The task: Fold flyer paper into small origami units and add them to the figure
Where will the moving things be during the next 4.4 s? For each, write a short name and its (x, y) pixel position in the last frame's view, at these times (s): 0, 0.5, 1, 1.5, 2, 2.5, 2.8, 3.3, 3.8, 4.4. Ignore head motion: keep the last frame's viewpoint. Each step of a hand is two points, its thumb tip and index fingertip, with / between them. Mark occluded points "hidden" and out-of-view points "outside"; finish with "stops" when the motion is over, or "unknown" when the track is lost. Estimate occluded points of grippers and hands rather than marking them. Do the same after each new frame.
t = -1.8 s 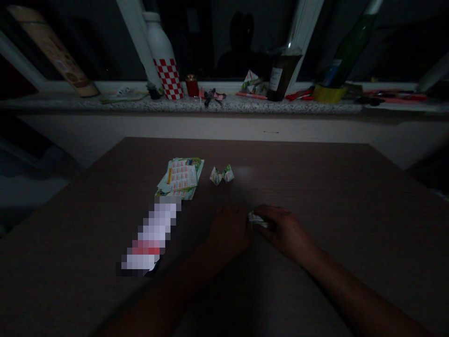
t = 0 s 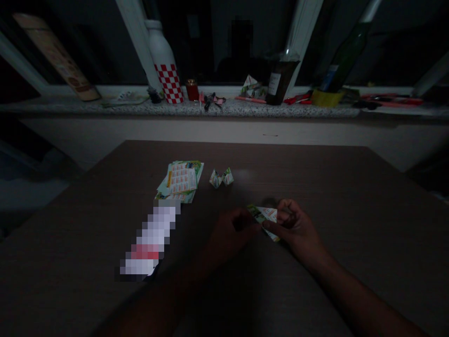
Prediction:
folded green and white flyer paper: (266, 219) (264, 223) (266, 225) (267, 225) (271, 219) (271, 220) (273, 221) (271, 219) (271, 218) (268, 210)
left hand: (261, 226)/(256, 223) (258, 227)/(253, 233) (254, 222)/(250, 234) (254, 224)/(252, 228) (250, 218)/(253, 228) (254, 224)/(253, 215) (256, 225)/(256, 226) (254, 217)/(257, 222) (260, 229)/(259, 243) (260, 227)/(265, 243)
right hand: (265, 221)/(281, 213) (261, 226)/(284, 223) (265, 230)/(287, 224) (268, 230)/(288, 224) (273, 225)/(295, 221) (273, 227)/(294, 225) (273, 225)/(295, 227) (273, 225)/(294, 227) (275, 220)/(295, 219) (264, 230)/(266, 241)

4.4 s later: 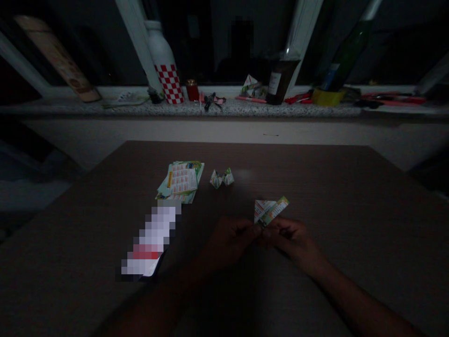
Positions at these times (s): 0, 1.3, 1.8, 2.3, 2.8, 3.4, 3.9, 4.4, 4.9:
folded green and white flyer paper: (268, 211) (261, 221) (256, 224) (255, 227) (256, 230) (257, 234) (258, 237) (257, 238) (253, 230)
left hand: (260, 227)/(265, 244) (261, 226)/(259, 230) (258, 223)/(257, 228) (260, 226)/(259, 230) (261, 228)/(260, 234) (263, 231)/(259, 237) (264, 234)/(258, 240) (266, 237)/(259, 242) (259, 226)/(255, 234)
right hand: (264, 231)/(267, 241) (270, 226)/(274, 235) (271, 224)/(271, 218) (269, 228)/(265, 225) (267, 228)/(263, 234) (268, 231)/(279, 252) (268, 233)/(280, 255) (268, 237)/(284, 256) (268, 228)/(275, 252)

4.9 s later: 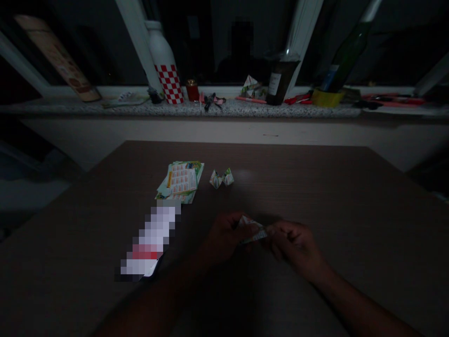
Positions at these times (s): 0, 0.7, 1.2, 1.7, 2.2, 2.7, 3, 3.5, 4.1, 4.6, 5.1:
folded green and white flyer paper: (253, 230) (253, 220) (255, 209) (256, 209) (257, 212) (261, 218) (261, 217) (263, 224) stops
left hand: (259, 227)/(255, 234) (254, 220)/(252, 209) (246, 216)/(243, 211) (246, 218)/(243, 212) (248, 221)/(247, 216) (255, 232)/(257, 229) (261, 234)/(259, 230) (255, 223)/(256, 234) (258, 226)/(258, 235) (259, 226)/(258, 238) (256, 222)/(257, 228)
right hand: (268, 229)/(275, 253) (271, 229)/(266, 224) (274, 219)/(272, 214) (273, 221)/(270, 215) (269, 226)/(265, 217) (267, 232)/(261, 217) (268, 232)/(260, 219) (273, 222)/(270, 215) (265, 231)/(259, 230) (265, 229)/(262, 230) (271, 224)/(265, 242)

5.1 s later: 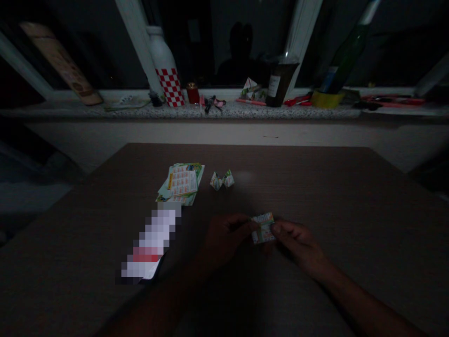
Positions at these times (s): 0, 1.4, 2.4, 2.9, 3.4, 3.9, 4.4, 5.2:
folded green and white flyer paper: (263, 228) (265, 243) (267, 245) (264, 240) (268, 245) (267, 238) (262, 227) (262, 228)
left hand: (257, 224)/(258, 230) (262, 233)/(262, 237) (257, 230)/(259, 230) (261, 244)/(260, 247) (267, 247)/(265, 251) (257, 234)/(258, 237) (245, 219)/(248, 223) (257, 228)/(258, 235)
right hand: (272, 226)/(266, 245) (266, 237)/(264, 240) (271, 236)/(266, 236) (270, 246)/(267, 243) (271, 246)/(272, 247) (276, 238)/(281, 243) (271, 235)/(274, 234) (270, 229)/(267, 226)

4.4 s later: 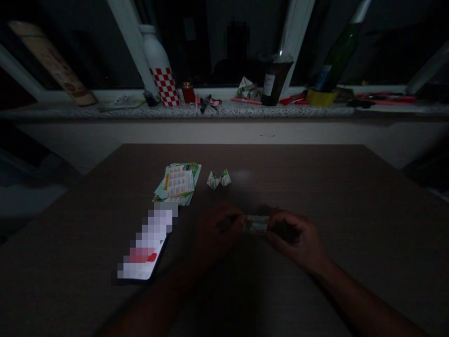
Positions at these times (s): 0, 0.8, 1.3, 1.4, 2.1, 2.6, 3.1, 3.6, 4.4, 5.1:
folded green and white flyer paper: (257, 225) (258, 226) (258, 230) (259, 231) (265, 252) (258, 234) (257, 231) (255, 237) (248, 220) (255, 232)
left hand: (241, 218)/(243, 221) (253, 226)/(253, 233) (256, 227)/(257, 233) (256, 229)/(256, 234) (264, 247)/(260, 255) (254, 230)/(254, 237) (256, 230)/(255, 232) (256, 230)/(255, 237) (240, 214)/(245, 215) (252, 228)/(254, 231)
right hand: (267, 233)/(270, 232) (265, 227)/(263, 224) (266, 228)/(264, 230) (267, 228)/(267, 234) (269, 236)/(271, 240) (269, 231)/(275, 236) (263, 227)/(262, 229) (260, 230)/(258, 233) (252, 229)/(251, 224) (261, 230)/(258, 230)

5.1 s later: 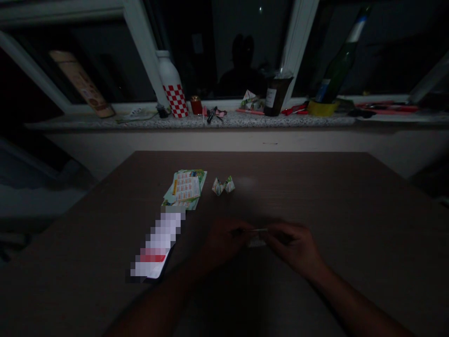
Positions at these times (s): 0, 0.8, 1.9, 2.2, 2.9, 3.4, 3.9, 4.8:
folded green and white flyer paper: (257, 237) (260, 246) (254, 238) (258, 238) (259, 230) (257, 235) (259, 245) (261, 226)
left hand: (255, 233)/(256, 236) (256, 240)/(259, 242) (245, 235)/(246, 235) (250, 238)/(251, 227) (250, 229)/(248, 227) (260, 240)/(258, 237) (256, 243)/(258, 241) (253, 225)/(254, 228)
right hand: (263, 235)/(260, 234) (265, 242)/(259, 241) (265, 244)/(261, 245) (269, 239)/(269, 242) (272, 233)/(269, 232) (267, 237)/(268, 238) (265, 247)/(260, 249) (270, 226)/(275, 231)

